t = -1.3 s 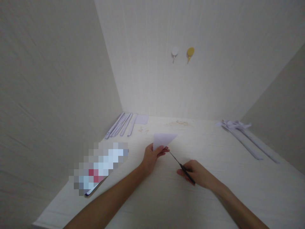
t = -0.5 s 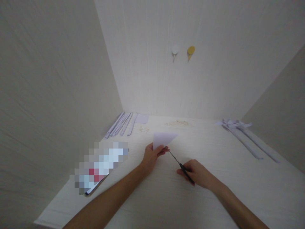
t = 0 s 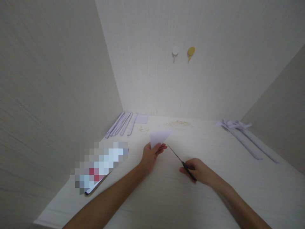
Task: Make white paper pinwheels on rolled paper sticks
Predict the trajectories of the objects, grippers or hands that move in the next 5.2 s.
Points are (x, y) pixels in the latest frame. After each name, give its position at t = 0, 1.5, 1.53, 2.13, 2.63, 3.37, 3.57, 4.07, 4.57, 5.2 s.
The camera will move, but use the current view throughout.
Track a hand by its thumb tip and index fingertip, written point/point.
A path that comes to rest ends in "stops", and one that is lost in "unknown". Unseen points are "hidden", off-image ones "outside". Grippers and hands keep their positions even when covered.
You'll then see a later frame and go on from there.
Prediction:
square sheet of white paper: (158, 137) (161, 138) (161, 138) (165, 140) (181, 155) (180, 159) (179, 164) (178, 164) (173, 160) (172, 161)
black-handled scissors: (183, 164) (199, 149) stops
left hand: (162, 143)/(162, 143) (163, 144)/(163, 145) (163, 144)/(163, 145) (166, 147)/(167, 153) (173, 158)/(177, 164) (169, 152)/(174, 164) (168, 151)/(169, 164) (174, 158)/(172, 162) (168, 149)/(168, 150) (166, 147)/(162, 156)
right hand: (180, 170)/(191, 178) (205, 153)/(204, 154) (205, 153)/(204, 154) (206, 151)/(203, 149) (188, 153)/(181, 160) (189, 154)/(183, 151) (186, 163)/(183, 156) (182, 158)/(181, 163) (179, 162)/(175, 162) (175, 167)/(173, 169)

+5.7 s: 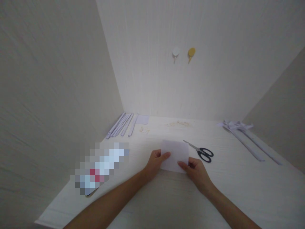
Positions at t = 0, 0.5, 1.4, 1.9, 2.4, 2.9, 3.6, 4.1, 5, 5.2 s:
square sheet of white paper: (175, 156) (172, 153) (171, 153) (171, 153) (169, 127) (166, 125) (170, 128) (171, 129) stops
black-handled scissors: (199, 150) (199, 150) (199, 151) (202, 143) (191, 158) (185, 164) (182, 166) stops
left hand: (170, 152)/(171, 156) (167, 147)/(169, 151) (167, 147)/(168, 150) (168, 148)/(169, 150) (165, 123)/(165, 128) (163, 121)/(162, 127) (166, 123)/(165, 128) (167, 124)/(168, 129) (169, 126)/(169, 131) (169, 126)/(169, 131)
right hand: (178, 163)/(176, 163) (196, 153)/(195, 154) (205, 155)/(204, 154) (201, 147)/(200, 149) (189, 160)/(187, 170) (182, 170)/(182, 177) (179, 172)/(182, 180) stops

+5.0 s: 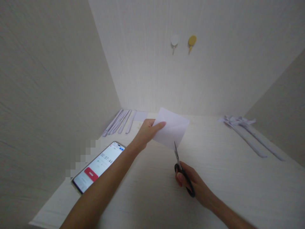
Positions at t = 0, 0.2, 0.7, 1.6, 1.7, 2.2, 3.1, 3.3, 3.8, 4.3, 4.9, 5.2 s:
square sheet of white paper: (171, 128) (171, 128) (171, 128) (171, 127) (171, 128) (171, 127) (176, 134) stops
left hand: (167, 123)/(167, 128) (167, 123)/(167, 129) (167, 123)/(166, 128) (167, 123)/(165, 130) (167, 123)/(165, 129) (166, 122)/(165, 129) (172, 129)/(167, 138) stops

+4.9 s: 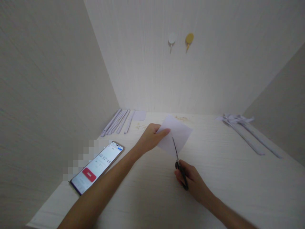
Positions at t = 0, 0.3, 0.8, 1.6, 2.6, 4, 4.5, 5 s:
square sheet of white paper: (173, 135) (174, 135) (187, 129) (161, 119) (166, 125) stops
black-handled scissors: (179, 162) (179, 162) (186, 157) (179, 163) stops
left hand: (170, 130)/(165, 139) (169, 130)/(166, 138) (175, 134)/(172, 133) (156, 118)/(158, 119) (164, 125)/(161, 127) stops
right hand: (173, 169)/(180, 175) (173, 170)/(180, 176) (180, 160)/(184, 170) (173, 169)/(180, 174) stops

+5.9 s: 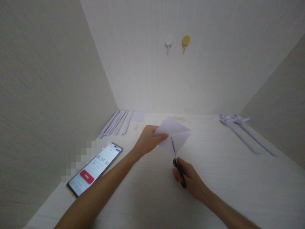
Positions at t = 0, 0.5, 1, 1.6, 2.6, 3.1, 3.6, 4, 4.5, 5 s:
square sheet of white paper: (173, 134) (171, 133) (173, 134) (166, 121) (165, 125) (164, 122) (167, 123) stops
left hand: (167, 135)/(166, 137) (167, 135)/(166, 136) (168, 136)/(167, 135) (166, 131)/(165, 126) (159, 124)/(158, 124) (158, 123)/(156, 121) (161, 125)/(159, 124) stops

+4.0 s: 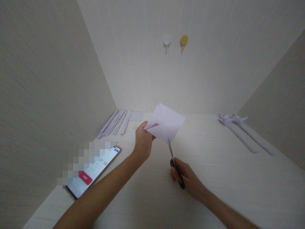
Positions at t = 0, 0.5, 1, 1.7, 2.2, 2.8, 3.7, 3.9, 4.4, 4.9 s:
square sheet of white paper: (165, 123) (166, 124) (166, 124) (166, 124) (166, 124) (167, 124) (173, 130) stops
left hand: (159, 124)/(157, 123) (160, 127)/(157, 126) (160, 125)/(159, 124) (160, 125)/(159, 124) (159, 125)/(158, 124) (162, 127)/(159, 123) (166, 130)/(162, 138) stops

